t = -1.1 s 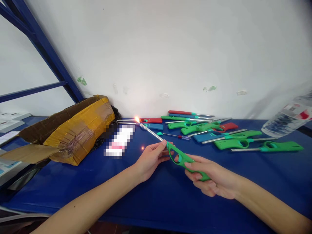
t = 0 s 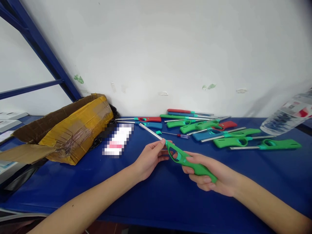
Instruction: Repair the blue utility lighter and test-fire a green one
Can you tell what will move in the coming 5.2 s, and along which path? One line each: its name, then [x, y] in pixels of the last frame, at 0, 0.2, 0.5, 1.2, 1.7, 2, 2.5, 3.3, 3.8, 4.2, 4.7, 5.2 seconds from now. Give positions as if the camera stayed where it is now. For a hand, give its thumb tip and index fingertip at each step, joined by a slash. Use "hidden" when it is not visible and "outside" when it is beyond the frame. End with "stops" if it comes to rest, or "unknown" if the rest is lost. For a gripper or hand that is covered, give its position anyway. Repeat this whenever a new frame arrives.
green utility lighter: [182, 159] [182, 159] [182, 160] [182, 161] [181, 160] [180, 159] [178, 155] [176, 148] [177, 142] [178, 144] [176, 145] [176, 140]
left hand: [167, 138]/[175, 145] [168, 139]/[175, 145] [170, 140]/[175, 145] [168, 139]/[175, 146] [167, 139]/[175, 146] [168, 139]/[175, 146] [165, 137]/[171, 143] [169, 142]/[168, 144] [171, 146]/[173, 149] [173, 146]/[173, 145] [173, 146]/[174, 148] [172, 160]/[180, 153]
right hand: [184, 158]/[181, 160] [181, 157]/[179, 162] [181, 156]/[182, 165] [180, 158]/[181, 166] [180, 158]/[179, 166] [180, 157]/[177, 162] [181, 154]/[176, 154] [183, 151]/[181, 144] [183, 150]/[182, 140] [186, 146]/[180, 158] [184, 147]/[180, 161] [188, 143]/[181, 143]

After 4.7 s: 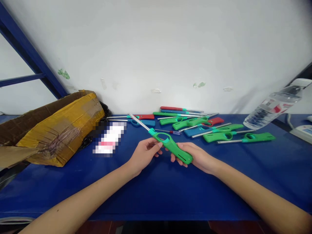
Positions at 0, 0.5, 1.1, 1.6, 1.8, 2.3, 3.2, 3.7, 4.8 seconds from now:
small red and blue screwdriver: [171, 132] [171, 132] [171, 132] [171, 132] [171, 132] [174, 134] [175, 134] [178, 132] [203, 137]
left hand: [165, 142]/[166, 144] [164, 156]/[171, 149] [159, 148]/[163, 139] [158, 149]/[162, 143] stops
right hand: [176, 143]/[171, 156] [179, 139]/[173, 140] [180, 135]/[178, 143] [181, 134]/[176, 133] [179, 136]/[173, 133] [182, 136]/[179, 139] [183, 135]/[179, 134] [187, 128]/[185, 125] [205, 114]/[205, 120]

